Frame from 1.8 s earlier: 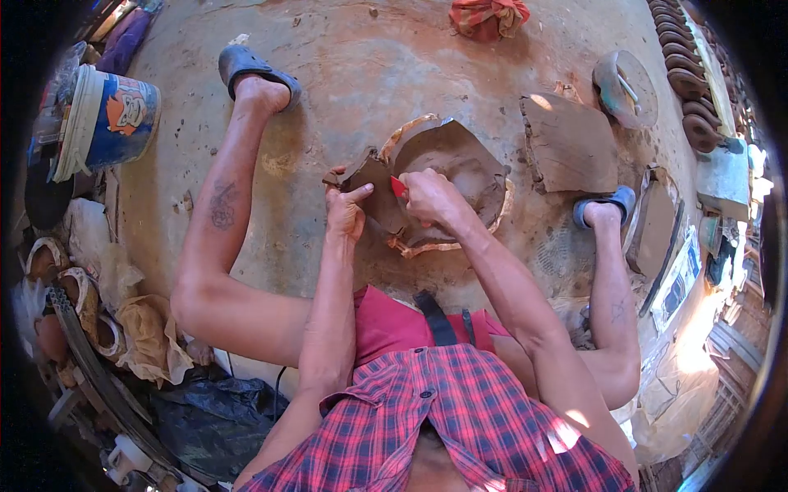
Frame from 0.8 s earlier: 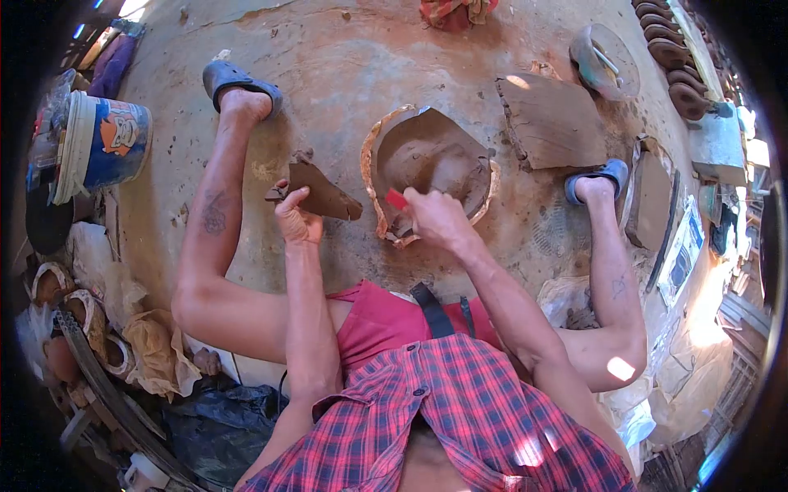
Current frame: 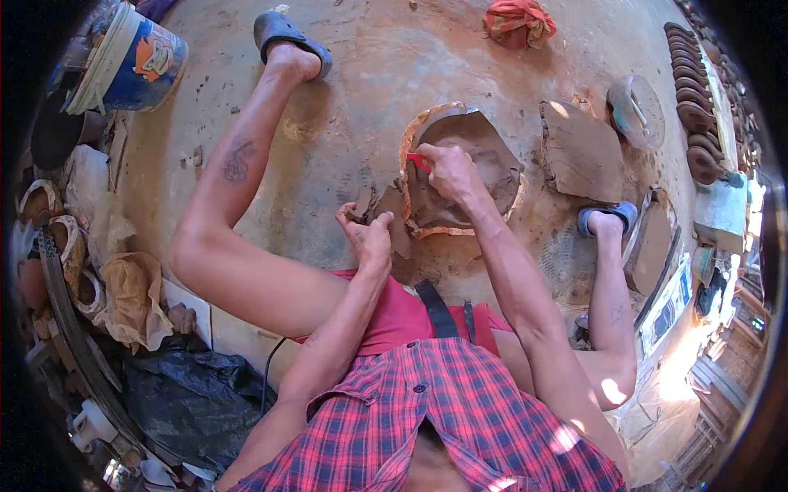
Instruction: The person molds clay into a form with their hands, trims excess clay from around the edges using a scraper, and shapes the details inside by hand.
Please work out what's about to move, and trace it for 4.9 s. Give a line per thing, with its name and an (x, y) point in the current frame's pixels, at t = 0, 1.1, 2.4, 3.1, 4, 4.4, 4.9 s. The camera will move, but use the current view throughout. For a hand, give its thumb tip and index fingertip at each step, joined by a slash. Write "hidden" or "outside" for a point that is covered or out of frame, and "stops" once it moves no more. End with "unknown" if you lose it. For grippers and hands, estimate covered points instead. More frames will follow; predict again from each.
clay-lined mask mold: (465, 170) (465, 170) (462, 171) (446, 154) (450, 149) (447, 146) (442, 151)
red plastic scraper: (417, 161) (455, 236) (484, 251) (484, 251) (388, 133) (394, 149) (456, 230)
wide clay offcut: (389, 216) (369, 219) hidden hidden hidden hidden hidden
thin clay strip: hidden hidden hidden hidden (406, 173) (423, 190) (400, 205)
left hand: (387, 214)/(354, 204) (359, 214)/(329, 199) (426, 202)/(435, 212) (401, 88)/(406, 91) (421, 191)/(417, 195) (433, 196)/(433, 204) (419, 221)/(424, 219)
right hand: (432, 164)/(420, 153) (466, 240)/(467, 233) (609, 394)/(612, 408) (508, 270)/(520, 251) (397, 147)/(397, 140) (389, 152)/(394, 147) (451, 228)/(455, 223)

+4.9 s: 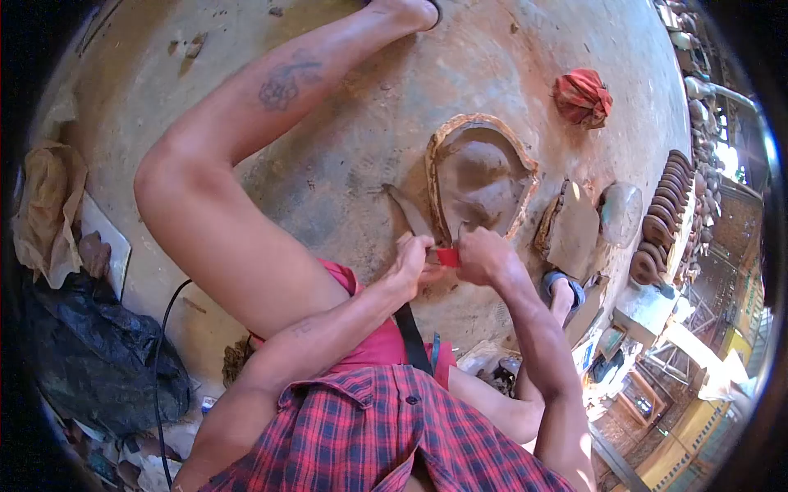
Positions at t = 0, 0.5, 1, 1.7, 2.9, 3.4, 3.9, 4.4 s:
clay-lined mask mold: (480, 182) (480, 182) (482, 187) (481, 188) (496, 193) (525, 205) (512, 196) (533, 215)
red plastic scraper: (447, 257) (444, 279) stops
thin clay strip: (410, 214) (463, 263) (506, 300) (508, 299) (513, 290) (526, 269) (518, 250) (539, 270)
left hand: (428, 241)/(427, 238) (456, 280)/(462, 273) (454, 177)/(430, 145) (454, 155)/(426, 141) (455, 164)/(436, 178) (516, 169)/(487, 161) (485, 158)/(462, 123) (557, 178)/(524, 122)
right hand: (466, 264)/(468, 259) (455, 260)/(456, 249) (521, 279)/(517, 275) (521, 288)/(501, 296) (531, 279)/(506, 283) (541, 267)/(535, 249) (513, 240)/(516, 234) (542, 266)/(542, 260)

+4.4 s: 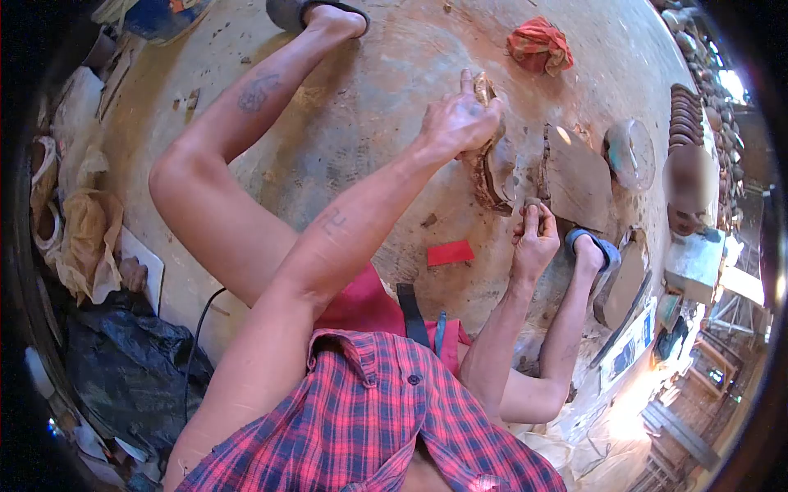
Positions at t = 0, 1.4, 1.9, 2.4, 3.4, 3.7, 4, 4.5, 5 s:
clay-lined mask mold: (495, 150) (458, 148) stops
red plastic scraper: (449, 253) (449, 253) (449, 253) (514, 196) (483, 169) (488, 177) (489, 131) (465, 121) (490, 137)
clay lump rolled into a coil: hidden hidden hidden hidden (474, 163) (472, 160) (414, 95) (431, 115) (422, 103)
small oval clay piece: hidden hidden hidden hidden hidden hidden hidden (445, 128) (439, 104)
left hand: (497, 102)/(453, 70) (423, 122)/(402, 119) (423, 120)/(403, 111) (433, 126)/(402, 96) (474, 181)/(476, 110) (463, 169)/(488, 133) (424, 114)/(423, 82) (439, 141)/(434, 103) (446, 126)/(443, 106)
right hand: (531, 205)/(533, 202) (559, 411)/(558, 417) (504, 282)/(509, 263) (529, 210)/(525, 194) (496, 177)/(486, 159) (493, 179)/(489, 165) (498, 139)/(497, 126) (469, 133)/(469, 122) (501, 155)/(498, 145)

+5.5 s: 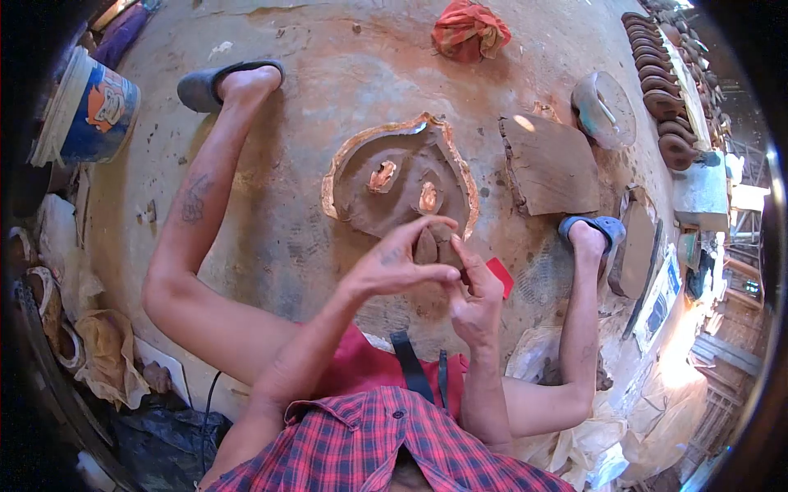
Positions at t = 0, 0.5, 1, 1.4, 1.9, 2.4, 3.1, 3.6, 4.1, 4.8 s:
clay lump rolled into a coil: (430, 248) (444, 272) hidden hidden hidden hidden hidden (461, 216) (425, 153) (388, 159)
left hand: (455, 262)/(450, 237) (451, 234)/(448, 208) (497, 232)/(501, 202) (505, 286)/(510, 186) (526, 290)/(525, 191) (473, 225)/(507, 186) (469, 223)/(513, 177) (411, 166)/(409, 117) (335, 170)/(338, 158) (336, 171)/(340, 163)
right hand: (448, 271)/(461, 238) (510, 250)/(520, 211) (554, 262)/(542, 201) (566, 290)/(549, 198) (534, 330)/(541, 231) (501, 302)/(542, 205) (500, 249)/(531, 181) (441, 228)/(470, 190) (435, 160)/(429, 137) (403, 174)/(382, 159)

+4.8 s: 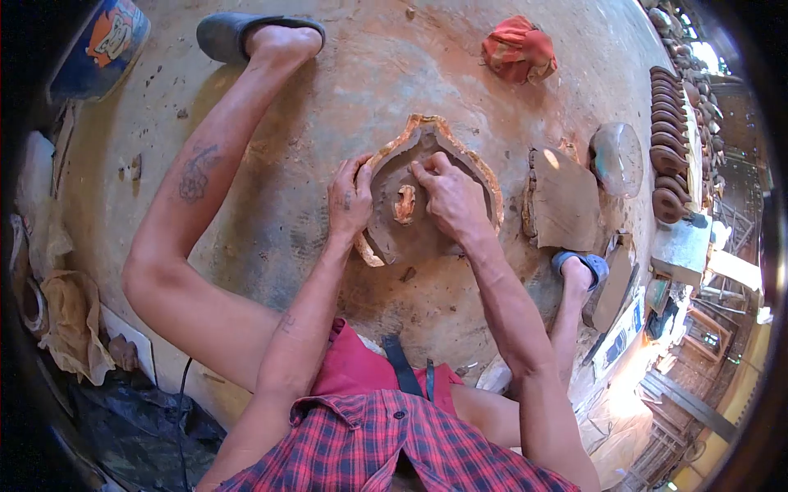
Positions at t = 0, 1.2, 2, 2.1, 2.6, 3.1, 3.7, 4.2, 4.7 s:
clay lump rolled into a coil: (424, 166) (430, 210) (423, 234) (418, 235) (406, 239) (392, 245) (386, 223) (386, 202) (385, 198)
left hand: (364, 165)/(368, 156) (364, 168)/(368, 161) (363, 168)/(367, 161) (364, 167)/(367, 161) (362, 171)/(358, 160) (386, 258)/(380, 240) (370, 226)/(379, 206) (374, 203)/(388, 182) (374, 199)/(385, 173)
right hand: (436, 186)/(416, 165) (426, 228)/(428, 198) (415, 244)/(430, 219) (407, 246)/(426, 225) (402, 247)/(408, 250) (420, 240)/(438, 200) (391, 238)/(426, 182) (393, 223)/(434, 173) (390, 218)/(430, 174)

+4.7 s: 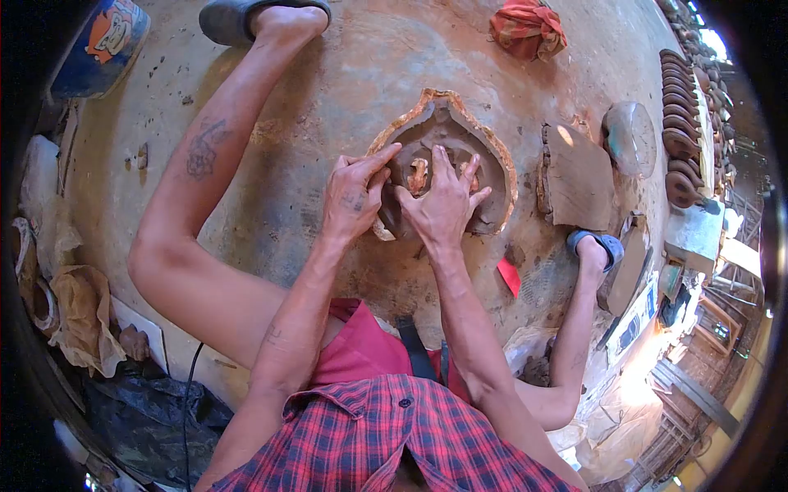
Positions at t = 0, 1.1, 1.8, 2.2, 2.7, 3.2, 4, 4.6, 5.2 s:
left hand: (385, 173)/(396, 146) (370, 175)/(356, 143) (369, 170)/(370, 162) (366, 155)/(369, 151) (370, 146)/(372, 141) (381, 128)/(383, 125) stops
right hand: (403, 193)/(442, 147) (398, 183)/(430, 156) (407, 160)/(425, 162) (430, 135)/(449, 135) (430, 131)/(446, 133) (455, 163)/(438, 131) (438, 220)/(452, 167) (453, 209)/(450, 157) (419, 169)/(443, 158)

